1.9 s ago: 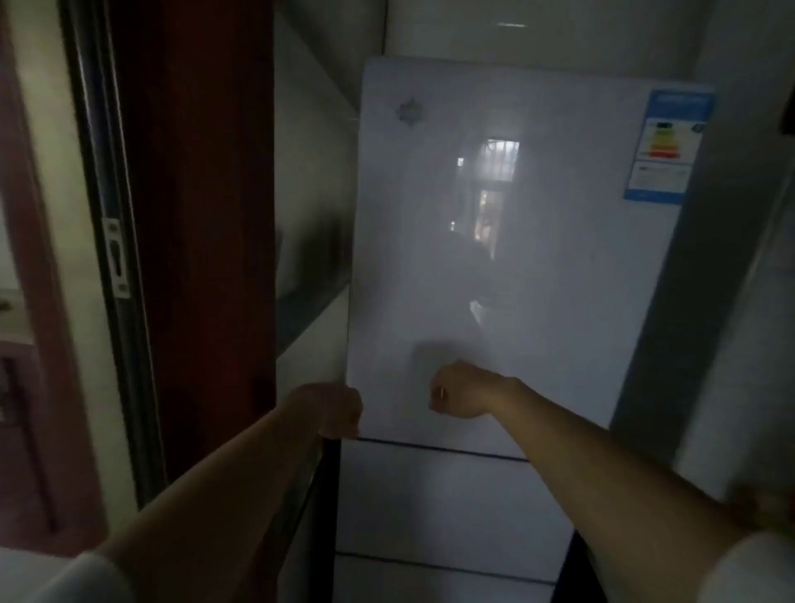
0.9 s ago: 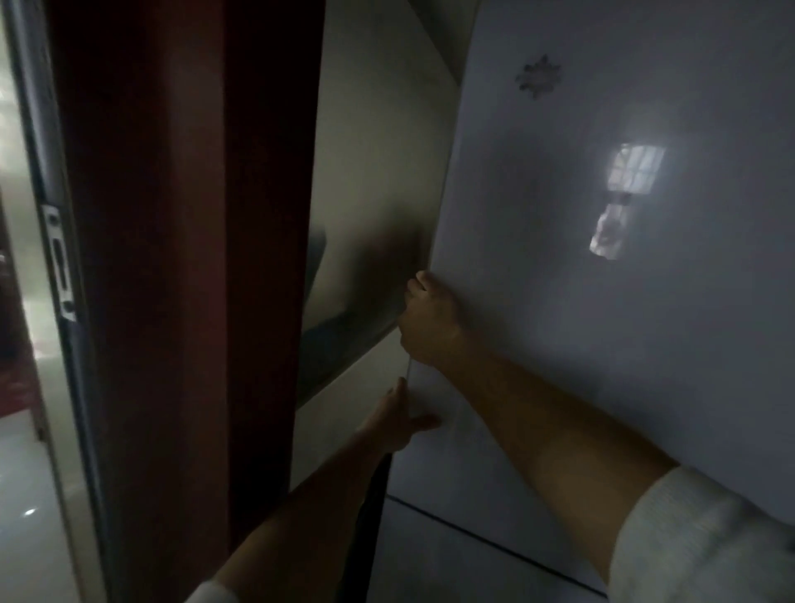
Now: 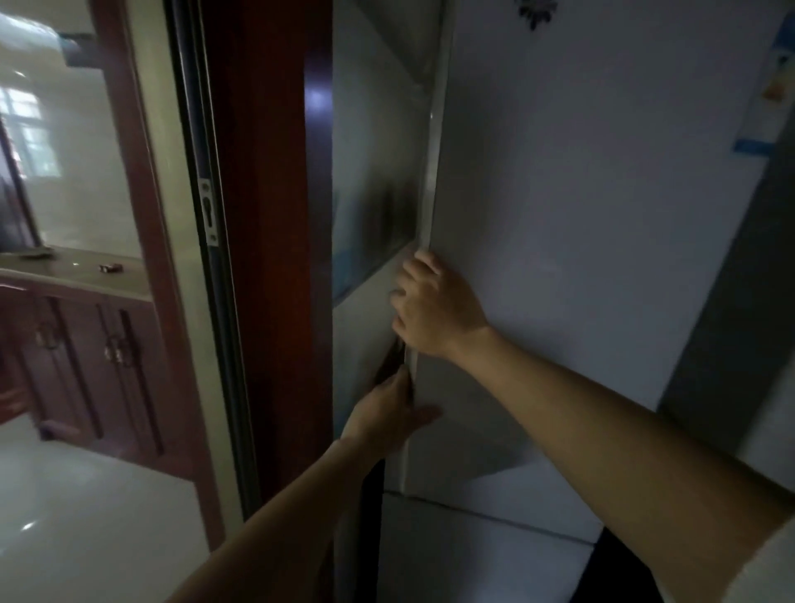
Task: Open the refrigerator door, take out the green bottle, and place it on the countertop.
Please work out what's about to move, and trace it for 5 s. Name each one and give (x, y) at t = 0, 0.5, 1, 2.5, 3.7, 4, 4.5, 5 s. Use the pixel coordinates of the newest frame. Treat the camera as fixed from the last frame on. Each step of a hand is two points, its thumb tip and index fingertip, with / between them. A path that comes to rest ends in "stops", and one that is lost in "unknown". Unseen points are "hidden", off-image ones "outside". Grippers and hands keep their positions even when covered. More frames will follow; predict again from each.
white upper refrigerator door: (578, 261) (669, 288) outside outside stops
left hand: (441, 407)/(417, 370) (520, 429)/(500, 349) (553, 551)/(592, 486) (507, 322)/(504, 325) (517, 280)/(502, 252) (525, 259)/(496, 241) (527, 256)/(509, 245) (530, 267)/(517, 253)
right hand: (404, 314)/(413, 305) (534, 380)/(550, 394) (591, 391)/(585, 370) (548, 314)/(553, 326) (532, 275)/(533, 280) (530, 276)/(532, 279) (533, 272)/(537, 276) (536, 267)/(536, 275)

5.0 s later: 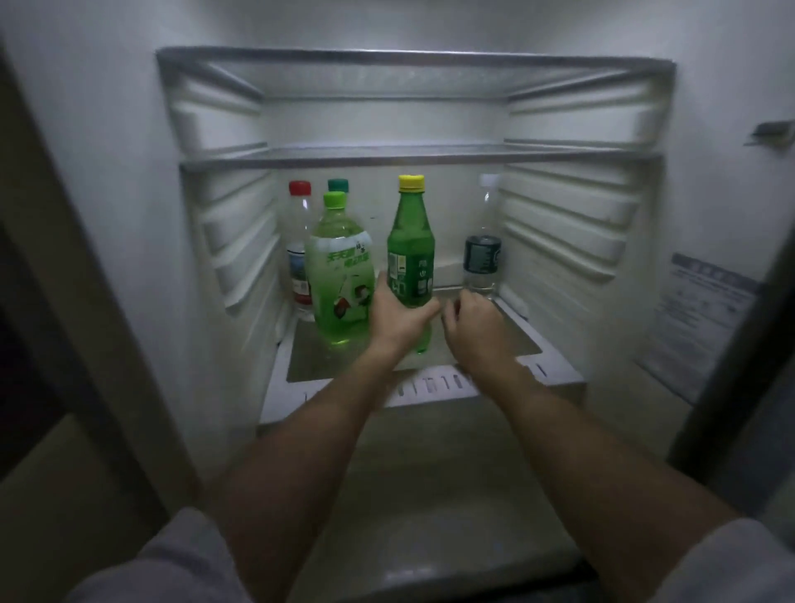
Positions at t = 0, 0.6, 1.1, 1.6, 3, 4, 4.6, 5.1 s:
green soda bottle with yellow cap: (411, 264) (414, 320) outside hidden hidden hidden hidden hidden
left hand: (440, 307)/(409, 278) (430, 317)/(446, 326) unknown
right hand: (450, 301)/(453, 315) (455, 404)/(462, 355) unknown

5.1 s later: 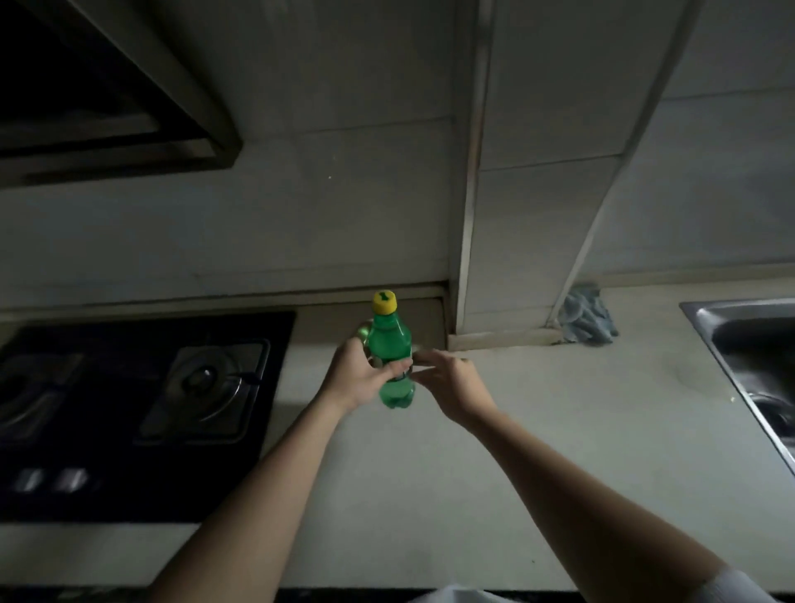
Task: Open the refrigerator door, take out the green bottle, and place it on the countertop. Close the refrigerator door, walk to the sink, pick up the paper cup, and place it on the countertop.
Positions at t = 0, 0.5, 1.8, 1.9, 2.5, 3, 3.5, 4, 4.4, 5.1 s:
left hand: (413, 364)/(397, 342) (415, 371)/(398, 347) (381, 387)/(368, 369) (353, 409)/(351, 403) outside unknown
right hand: (411, 376)/(407, 360) (415, 378)/(415, 360) (417, 390)/(415, 391) (402, 408)/(401, 414) outside/(26, 536) outside unknown

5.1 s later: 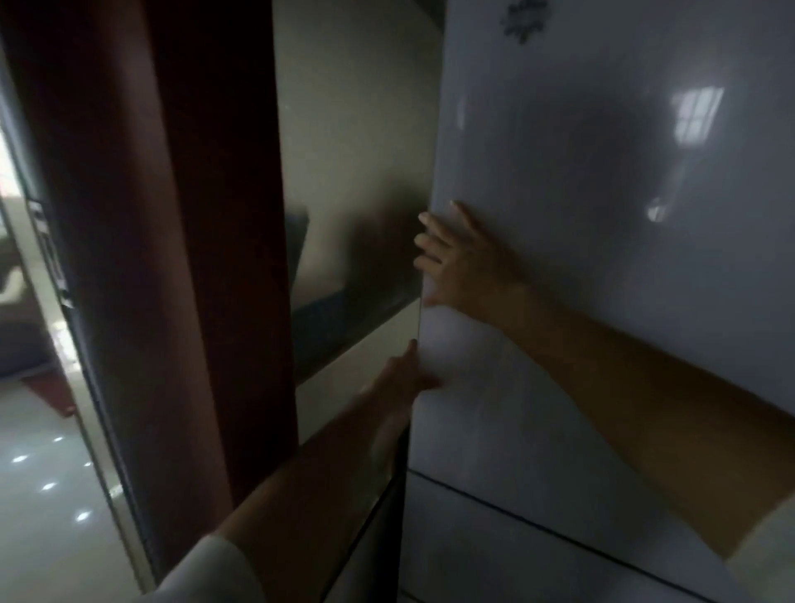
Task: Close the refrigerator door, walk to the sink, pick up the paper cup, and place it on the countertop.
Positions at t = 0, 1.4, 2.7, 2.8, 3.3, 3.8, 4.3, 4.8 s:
white upper refrigerator door: (621, 261) (706, 263) hidden hidden hidden hidden hidden hidden
left hand: (439, 374)/(422, 345) (491, 450)/(480, 430) unknown
right hand: (429, 282)/(425, 257) (559, 440)/(562, 407) unknown

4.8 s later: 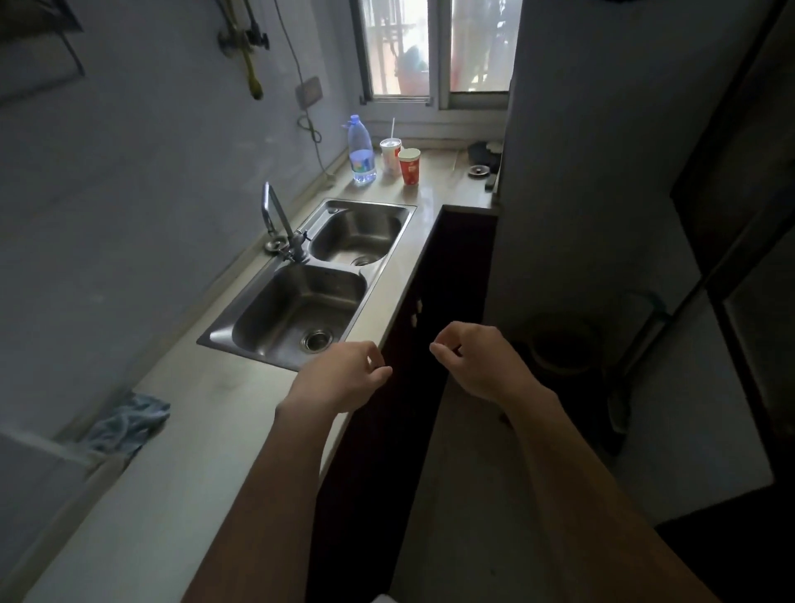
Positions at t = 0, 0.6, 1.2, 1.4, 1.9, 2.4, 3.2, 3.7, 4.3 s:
red paper cup: (410, 167) (410, 167) (410, 167) (410, 167) (410, 167) (410, 167) (380, 128) (349, 144) (329, 206)
left hand: (392, 367)/(382, 367) (443, 223)/(435, 222) (452, 171)/(442, 179) (435, 182)/(425, 193) (407, 168)/(402, 175) (402, 174)/(397, 178) (381, 139)/(368, 126) (353, 158)/(336, 143) (355, 215)/(329, 213)
right hand: (433, 343)/(435, 340) (474, 202)/(477, 204) (469, 158)/(470, 163) (447, 163)/(448, 167) (423, 145)/(426, 145) (410, 165)/(423, 156) (379, 123)/(380, 118) (349, 144)/(349, 133) (349, 188)/(325, 183)

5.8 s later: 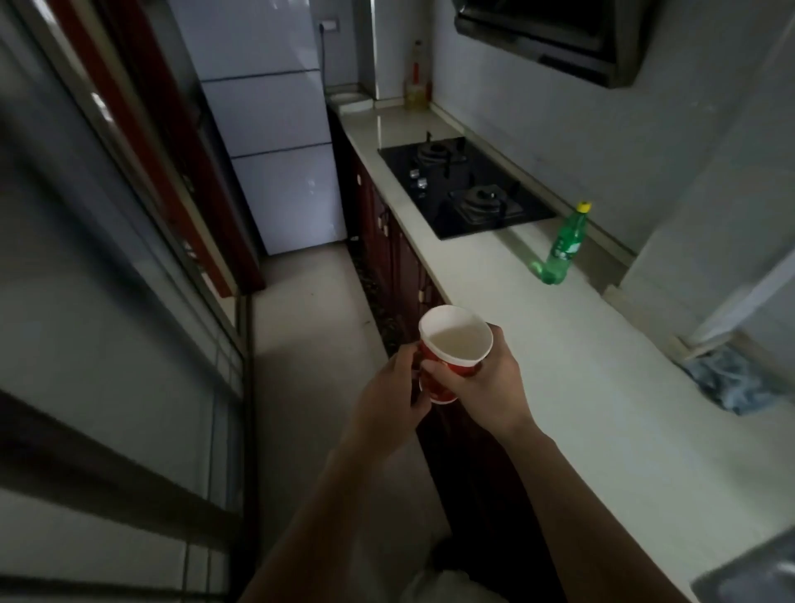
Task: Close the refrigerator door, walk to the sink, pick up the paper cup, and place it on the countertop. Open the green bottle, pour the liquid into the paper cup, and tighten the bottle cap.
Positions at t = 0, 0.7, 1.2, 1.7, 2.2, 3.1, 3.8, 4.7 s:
red paper cup: (451, 352) (465, 222) (541, 225) (588, 241) (612, 271) (608, 282) (603, 276) (603, 276)
left hand: (438, 388)/(424, 345) (446, 260)/(448, 236) (519, 256)/(538, 243) (555, 269)/(573, 258) (583, 297)/(593, 287) (580, 308)/(586, 301) (538, 276)/(535, 274) (561, 246)/(564, 229)
right hand: (426, 366)/(467, 324) (446, 228)/(482, 216) (522, 232)/(557, 221) (565, 249)/(604, 248) (585, 281)/(627, 287) (578, 295)/(618, 307) (557, 332)/(569, 334) (578, 221)/(583, 237)

